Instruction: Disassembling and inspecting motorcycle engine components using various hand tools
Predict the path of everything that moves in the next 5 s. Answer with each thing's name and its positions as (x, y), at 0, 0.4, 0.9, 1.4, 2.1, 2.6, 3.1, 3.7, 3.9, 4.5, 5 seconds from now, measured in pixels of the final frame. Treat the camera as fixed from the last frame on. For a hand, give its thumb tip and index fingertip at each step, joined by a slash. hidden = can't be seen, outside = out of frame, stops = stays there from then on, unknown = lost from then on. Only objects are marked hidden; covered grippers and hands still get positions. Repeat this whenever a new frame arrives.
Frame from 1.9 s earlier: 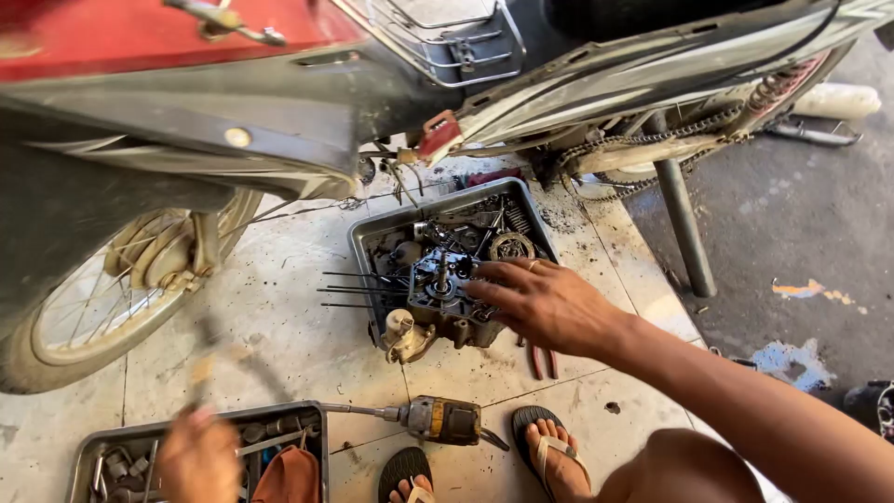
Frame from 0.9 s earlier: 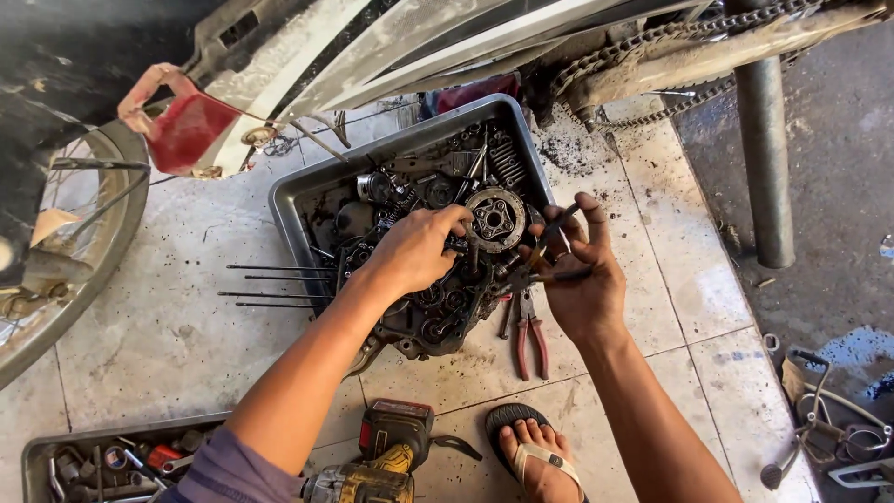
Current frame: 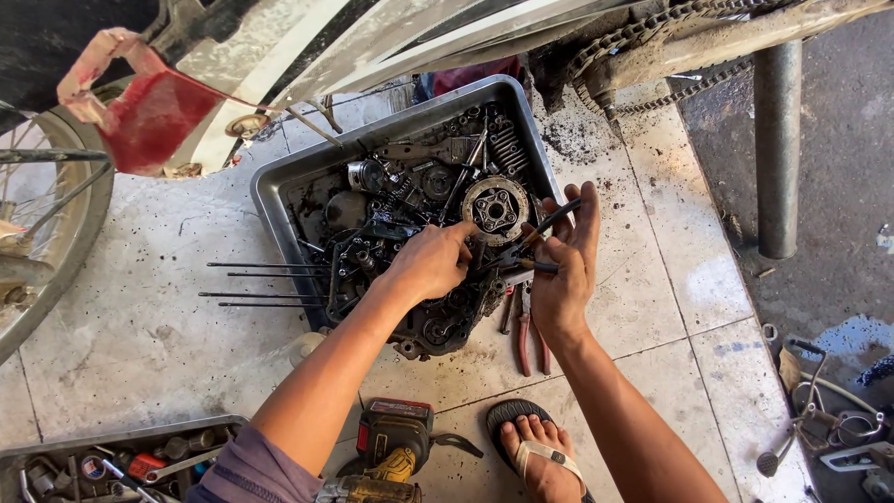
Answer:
black-handled circlip pliers: (528, 247) (526, 248) (525, 252) (521, 252) (523, 250) (508, 251) (495, 242) (500, 240) (500, 239) (515, 235) (518, 234)
left hand: (458, 271)/(474, 237) (466, 273)/(476, 244) (469, 271)/(476, 246) (476, 271)/(480, 259) (473, 272)/(477, 253) (471, 269)/(474, 258) (469, 263)/(474, 258) (472, 238)/(469, 254) (471, 237)/(467, 256) (476, 237)/(472, 250) (479, 239)/(472, 250)
right hand: (548, 247)/(592, 184) (549, 247)/(590, 183) (544, 242)/(604, 194) (543, 237)/(603, 189) (555, 236)/(614, 188) (515, 253)/(576, 187) (488, 250)/(529, 175) (499, 234)/(536, 159) (499, 232)/(539, 151) (540, 201)/(572, 150) (546, 197)/(577, 145)

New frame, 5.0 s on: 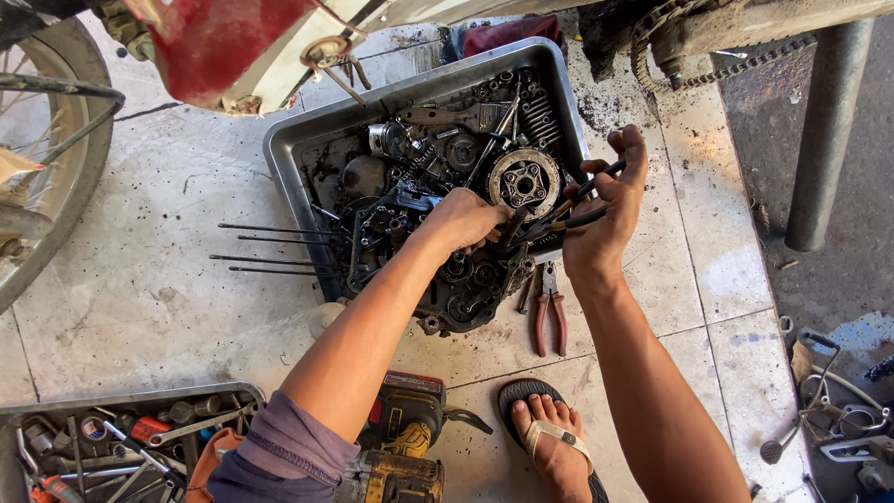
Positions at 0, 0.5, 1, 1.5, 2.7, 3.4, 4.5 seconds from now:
black-handled circlip pliers: (556, 217) (546, 218) (536, 214) (523, 222) (542, 207) (534, 206) (561, 212)
left hand: (507, 218)/(497, 228) (505, 217)/(495, 232) (504, 213)/(495, 236) (508, 217)/(493, 242) (517, 187)/(499, 227) (517, 194)/(494, 224) (521, 205)/(493, 234)
right hand: (593, 179)/(630, 123) (553, 206)/(611, 134) (518, 216)/(579, 149) (521, 205)/(586, 143) (522, 207)/(566, 157) (515, 209)/(554, 159) (569, 190)/(609, 126)

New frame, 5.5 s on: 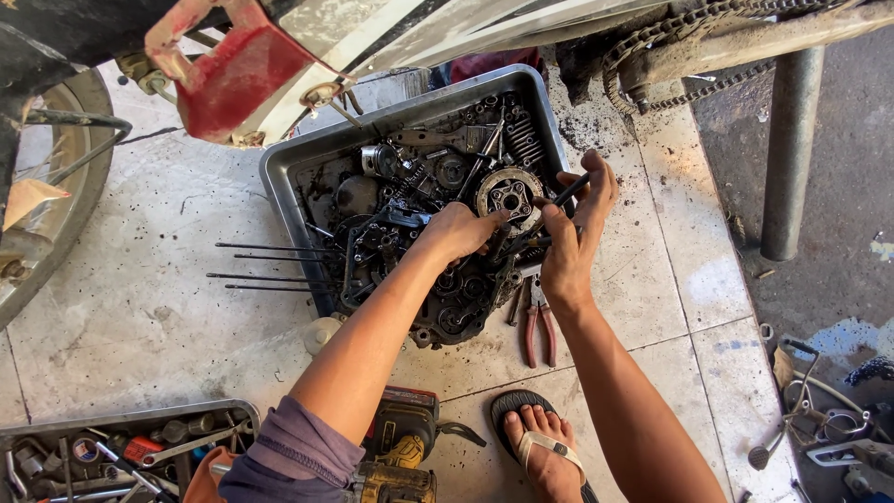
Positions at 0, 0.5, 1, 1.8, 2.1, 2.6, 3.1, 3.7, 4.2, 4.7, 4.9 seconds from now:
black-handled circlip pliers: (539, 221) (531, 232) (523, 225) (552, 204) (568, 214) (600, 273) (614, 300) (547, 255) (538, 284) (540, 286) (533, 281)
left hand: (501, 217)/(482, 250) (499, 214)/(480, 244) (505, 210)/(488, 243) (509, 223)/(509, 214) (522, 212)/(523, 209) (471, 207)/(471, 179) (468, 268)/(469, 260) (476, 270)/(479, 258) (468, 267)/(471, 256) (463, 255)/(469, 238) (464, 248)/(465, 227)
right hand: (542, 209)/(590, 151) (531, 225)/(572, 171) (513, 222)/(555, 181) (543, 194)/(600, 131) (570, 242)/(632, 145) (605, 237)/(637, 204) (691, 279)/(702, 263) (561, 224)/(567, 218) (577, 284)/(598, 303) (558, 289)/(570, 275) (556, 309)/(571, 281)

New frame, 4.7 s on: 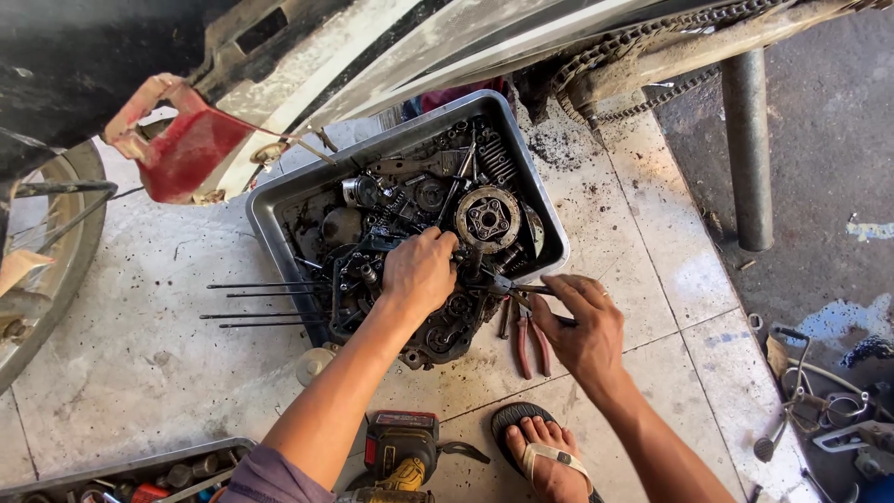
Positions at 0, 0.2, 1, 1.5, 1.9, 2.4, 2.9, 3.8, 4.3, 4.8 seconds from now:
black-handled circlip pliers: (517, 291) (511, 287) (508, 287) (506, 289) (506, 290) (507, 294) (505, 306) (500, 299) (499, 297) (506, 301)
left hand: (446, 267)/(451, 251) (446, 260)/(445, 240) (430, 255)/(439, 230) (432, 252)/(439, 219) (437, 252)/(440, 220) (436, 253)/(438, 222) (434, 278)/(454, 266) (451, 276)/(453, 263) (446, 264)/(459, 259) (451, 274)/(453, 255)
right hand: (534, 292)/(544, 278) (535, 311)/(548, 284) (528, 307)/(521, 277) (528, 305)/(520, 277) (525, 309)/(520, 281) (524, 319)/(525, 290) (523, 340)/(530, 291) (517, 343)/(520, 295) (509, 327)/(510, 286) (520, 342)/(516, 293)

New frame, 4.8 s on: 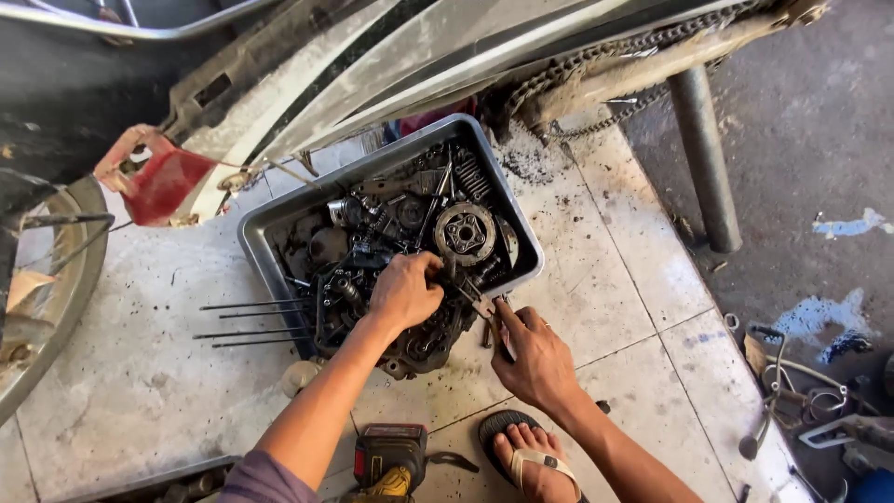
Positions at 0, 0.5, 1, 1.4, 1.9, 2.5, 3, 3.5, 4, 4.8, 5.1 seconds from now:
black-handled circlip pliers: (485, 309) (519, 327) (548, 323) (568, 331) (573, 343) stops
engine crankcase with long studs: (391, 310) (391, 310) (391, 310) (391, 310) (391, 310) (378, 324) (375, 336) (345, 309) (333, 292) (345, 291) (342, 288)
yellow cordless impact driver: (390, 465) (390, 465) (390, 465) (390, 465) (390, 465) (390, 465) (390, 465) outside (430, 462) (511, 412) (504, 405)
small dark round engine part: hidden (449, 271) (433, 221) (387, 226) hidden hidden hidden hidden hidden hidden hidden
steel socket: hidden hidden hidden hidden outside outside outside outside (275, 443) (449, 310) (437, 302)
left hand: (435, 289)/(437, 272) (472, 296)/(438, 270) (453, 232)/(415, 216) (404, 231)/(386, 207) (237, 365)/(227, 338) (333, 395)/(313, 370) (336, 329)/(322, 361) (262, 268)/(250, 311) (230, 234)/(227, 259) (243, 237)/(234, 260) (241, 232)/(229, 260)
right hand: (504, 348)/(497, 302) (528, 366)/(529, 316) (550, 360)/(559, 317) (563, 364)/(584, 327) (540, 379)/(537, 351) (434, 432)/(421, 424) (458, 432)/(443, 422) outside/(363, 469) (463, 501)/(497, 435) (494, 414)/(478, 430) (482, 404)/(471, 430)

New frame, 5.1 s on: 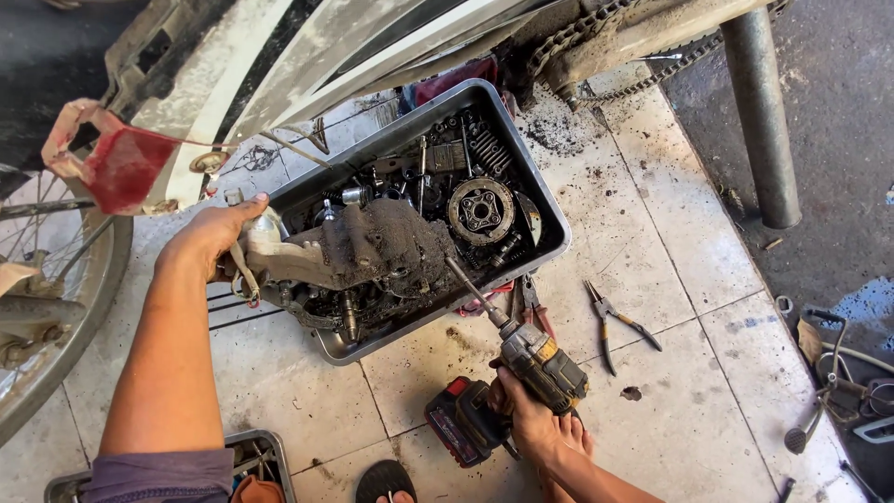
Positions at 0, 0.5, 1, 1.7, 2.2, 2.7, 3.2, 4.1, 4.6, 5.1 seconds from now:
engine crankcase with long studs: (363, 254) (368, 251) (362, 244) (365, 242) (362, 248) (364, 243) (368, 240) (346, 248) stops
yellow cordless impact driver: (531, 377) (488, 387) (507, 362) (507, 365) (536, 376) (480, 415) (465, 428) stops
red-handled pliers: (534, 307) (534, 307) (534, 307) (534, 307) (534, 307) (534, 307) (534, 307) (534, 307) (540, 285) (606, 346)
steel socket: (455, 267) (453, 262) (448, 248) (451, 251) (461, 262) (382, 420) (323, 447) stops
left hand: (261, 197)/(254, 226) (279, 236)/(230, 188) (269, 234)/(246, 200) (268, 234)/(252, 204) (272, 232)/(253, 221) (277, 219)/(237, 203) (281, 219)/(241, 204) (272, 254)/(204, 218) unknown
right hand: (506, 375)/(495, 400) (459, 388)/(458, 391) (467, 370)/(469, 356) (470, 374)/(471, 378) (500, 388)/(505, 380) (517, 451)/(532, 427) (452, 256)/(451, 236) (539, 384)/(544, 366) (554, 322)/(572, 288) (533, 318)/(554, 304)

